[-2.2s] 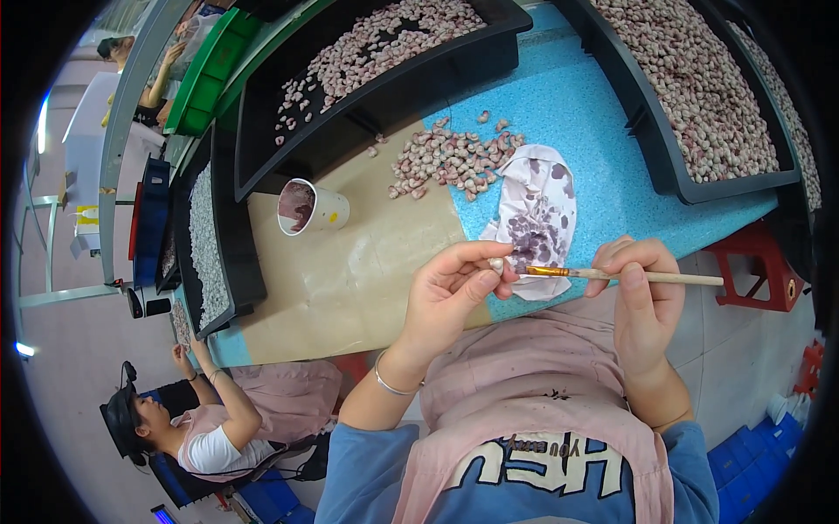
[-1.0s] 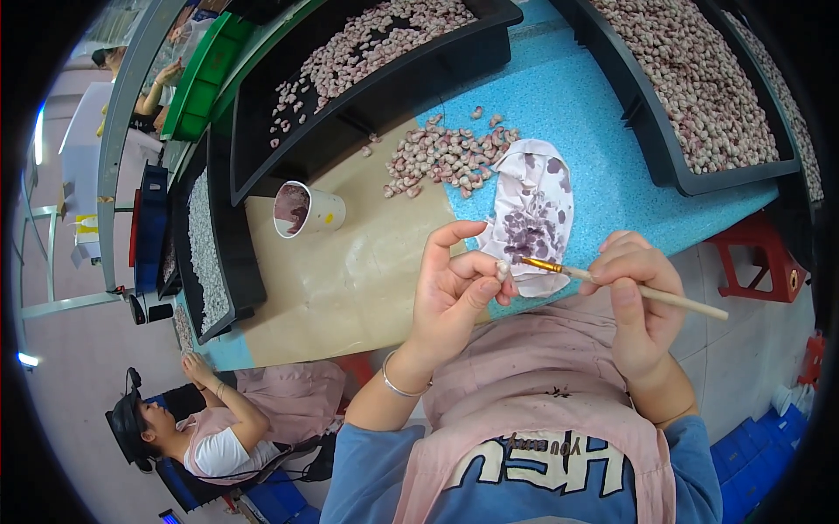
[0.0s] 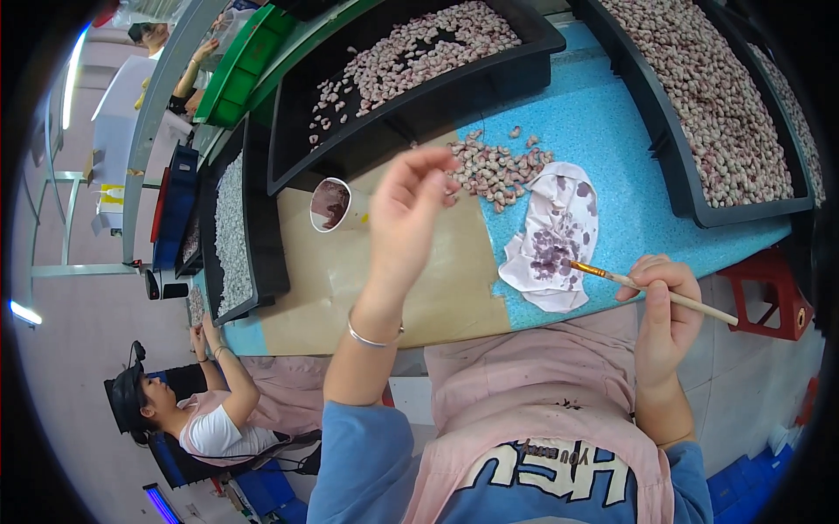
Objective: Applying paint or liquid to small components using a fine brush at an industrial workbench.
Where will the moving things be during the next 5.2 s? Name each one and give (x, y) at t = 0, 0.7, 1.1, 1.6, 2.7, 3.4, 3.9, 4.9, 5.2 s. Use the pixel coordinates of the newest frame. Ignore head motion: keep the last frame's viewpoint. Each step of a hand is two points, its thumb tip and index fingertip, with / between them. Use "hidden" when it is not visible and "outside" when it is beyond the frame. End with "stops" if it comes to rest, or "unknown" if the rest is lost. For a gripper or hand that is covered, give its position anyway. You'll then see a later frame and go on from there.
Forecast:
wooden-handled paintbrush: (652, 290) (641, 291) (640, 303) (630, 314) (637, 309) (641, 295) (641, 292) (630, 312) (632, 307)
miniature garlic-shaped piece: hidden (506, 270) (514, 276) (525, 287) (523, 279) hidden hidden hidden hidden
miniature garlic-shaped piece: hidden hidden hidden hidden hidden hidden (495, 224) (528, 281) (528, 282)
left hand: (441, 174)/(443, 158) (503, 270)/(504, 255) (514, 285)/(519, 267) (512, 294)/(514, 275) (509, 279)/(514, 269) (482, 214)/(488, 203) (493, 230)/(489, 217) (521, 295)/(524, 265) (520, 295)/(522, 266)
right hand: (658, 283)/(642, 282) (648, 284)/(631, 283) (656, 297)/(634, 295) (636, 310)/(620, 303) (633, 307)/(621, 306) (645, 288)/(630, 288) (642, 284)/(626, 282) (622, 310)/(609, 310) (623, 306)/(611, 305)

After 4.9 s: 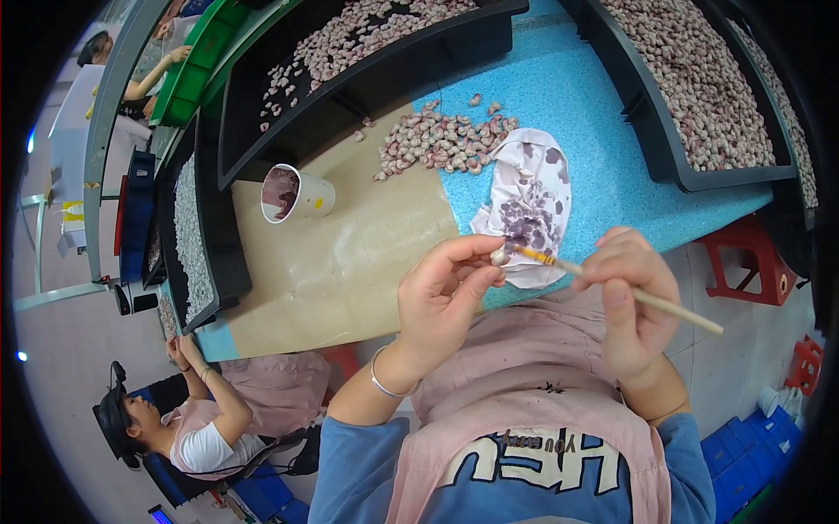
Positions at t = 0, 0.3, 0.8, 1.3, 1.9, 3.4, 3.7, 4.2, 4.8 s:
wooden-handled paintbrush: (616, 286) (618, 279) (613, 294) (614, 283) (628, 273) (615, 237) (611, 230) (599, 265) (600, 276)
miniature garlic-shaped piece: hidden hidden hidden hidden hidden hidden (456, 206) (483, 261) (475, 256)
left hand: (492, 272)/(492, 240) (491, 273)/(491, 241) (490, 273)/(488, 242) (487, 274)/(486, 242) (482, 272)/(484, 241) (443, 178)/(440, 167) (450, 219)/(443, 213) (470, 277)/(464, 265) (462, 276)/(466, 264)
right hand: (607, 284)/(592, 284) (608, 278)/(594, 279) (609, 286)/(596, 288) (600, 283)/(588, 286) (632, 273)/(614, 269) (624, 227)/(610, 230) (631, 221)/(614, 225) (604, 272)/(589, 263) (596, 285)/(582, 275)

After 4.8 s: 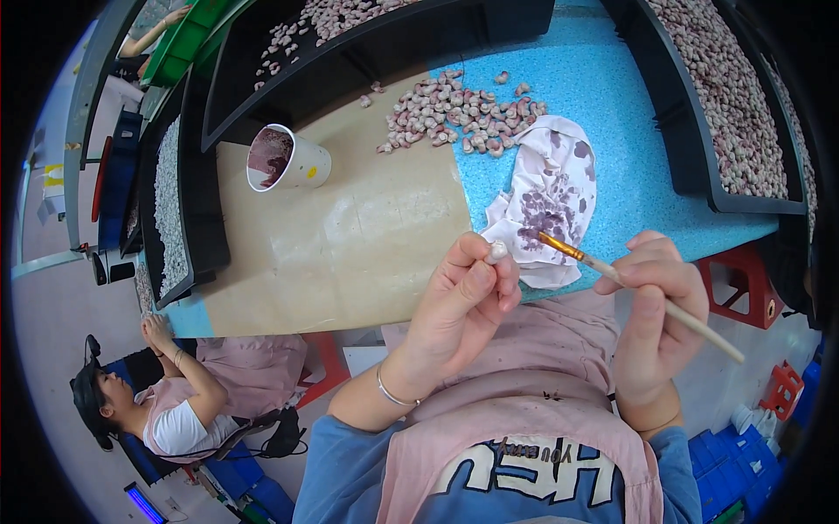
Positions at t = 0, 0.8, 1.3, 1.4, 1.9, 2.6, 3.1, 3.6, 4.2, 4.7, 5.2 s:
wooden-handled paintbrush: (641, 291) (627, 316) (604, 322) (618, 313) (631, 297) (645, 283) (646, 265) (653, 268) (646, 307) stops
miniature garlic-shaped piece: hidden hidden hidden hidden hidden hidden hidden (475, 197) (517, 265) (513, 264) (509, 260)
left hand: (481, 272)/(485, 258) (485, 270)/(476, 260) (479, 265)/(478, 258) (476, 265)/(477, 257) (484, 272)/(475, 263) (387, 133)/(390, 117) (427, 152)/(424, 140) (466, 204)/(471, 197) (504, 273)/(504, 265) (500, 271)/(501, 263) (494, 266)/(502, 265)
right hand: (636, 301)/(621, 287) (607, 315)/(604, 305) (582, 320)/(584, 309) (592, 315)/(596, 302) (612, 297)/(609, 290) (638, 279)/(625, 274) (642, 260)/(627, 258) (656, 263)/(640, 257) (655, 304)/(639, 295) (638, 298)/(625, 297) (643, 296)/(630, 293)

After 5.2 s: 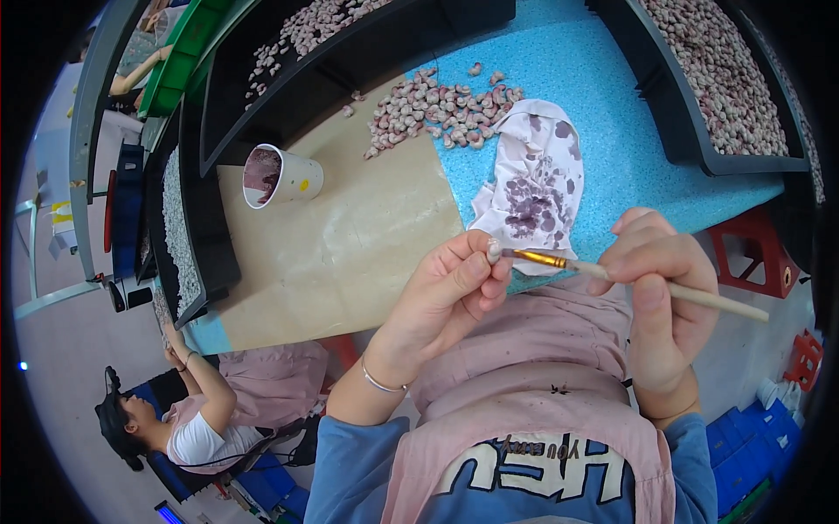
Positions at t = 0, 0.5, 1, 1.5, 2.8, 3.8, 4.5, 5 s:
wooden-handled paintbrush: (636, 279) (632, 282) (662, 260) (668, 251) hidden (642, 269) (640, 281) (630, 294)
miniature garlic-shaped piece: hidden hidden hidden hidden (466, 167) (502, 254) (496, 249) (499, 260)
left hand: (478, 256)/(488, 255) (478, 246)/(492, 245) (477, 249)/(488, 248) (324, 74)/(334, 62) (458, 181)/(454, 175) (490, 261)/(494, 254) (483, 258)/(492, 254) (482, 268)/(495, 263)
right hand: (631, 271)/(617, 270) (603, 284)/(600, 274) (660, 265)/(645, 255) (687, 249)/(664, 245) unknown

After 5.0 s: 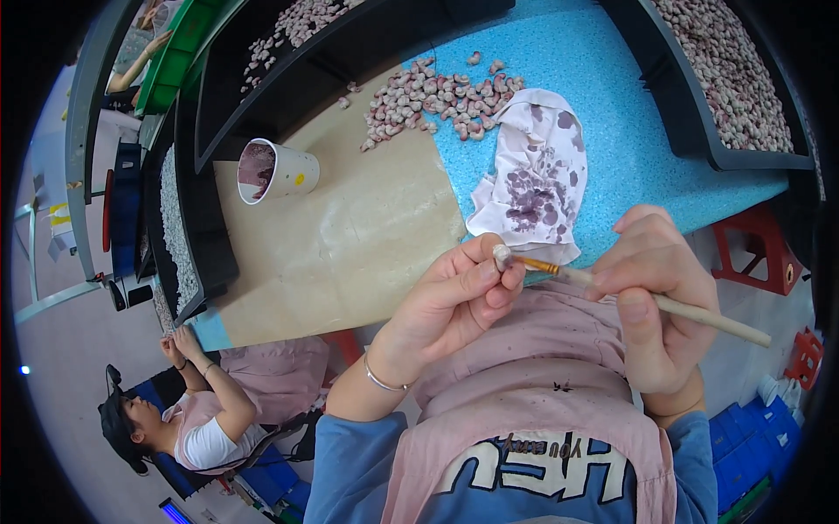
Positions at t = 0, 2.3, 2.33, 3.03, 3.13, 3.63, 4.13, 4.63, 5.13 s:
wooden-handled paintbrush: (638, 295) (646, 287) (637, 293) (633, 305) (630, 291) (646, 271) (665, 244) (668, 234) (655, 240)
miniature garlic-shaped piece: (502, 255) (510, 249) (508, 252) (503, 248) (502, 250) (494, 252) (456, 173) hidden hidden
left hand: (485, 264)/(498, 259) (510, 262)/(502, 236) (510, 262)/(502, 236) (507, 262)/(492, 233) (509, 267)/(492, 234) (505, 276)/(488, 234) (457, 180)/(442, 148) (462, 144)/(450, 130) (448, 156)/(442, 146)
right hand: (624, 299)/(615, 286) (645, 277)/(633, 264) (636, 286)/(624, 273) (611, 299)/(606, 292) (609, 295)/(604, 287) (630, 271)/(618, 267) (665, 239)/(646, 239) (667, 225)/(647, 226) (658, 230)/(638, 231)

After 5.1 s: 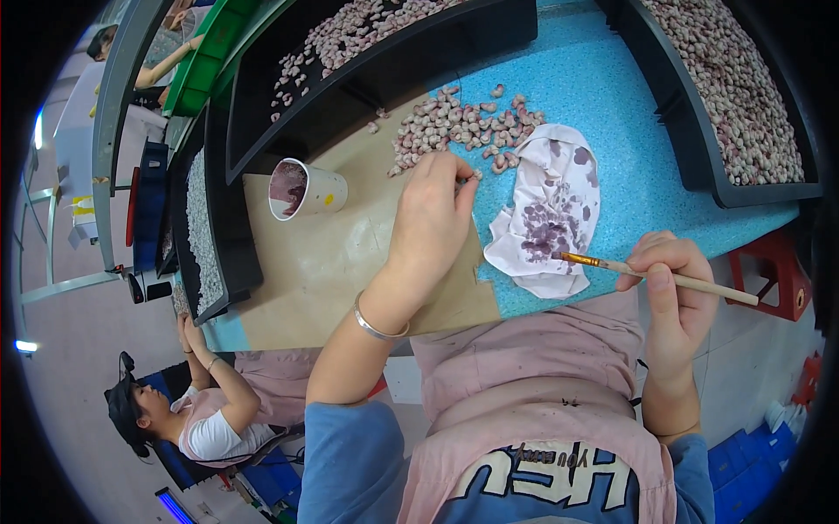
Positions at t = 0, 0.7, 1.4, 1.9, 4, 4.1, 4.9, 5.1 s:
wooden-handled paintbrush: (654, 275) (654, 291) (653, 304) (659, 312) hidden hidden (655, 286) (654, 292)
miniature garlic-shaped piece: (477, 174) (523, 270) (519, 268) (517, 268) hidden hidden hidden hidden
miniature garlic-shaped piece: hidden hidden hidden hidden (443, 193) (441, 195) (492, 242) (510, 260)
left hand: (470, 185)/(464, 176) (515, 288)/(523, 249) (514, 287)/(517, 251) (512, 284)/(517, 247) (436, 208)/(436, 188) (433, 206)/(433, 187) (477, 245)/(493, 226) (493, 267)/(513, 240)
right hand: (657, 266)/(639, 266) (652, 295)/(637, 287) (639, 307)/(629, 301) (655, 320)/(644, 308) unknown

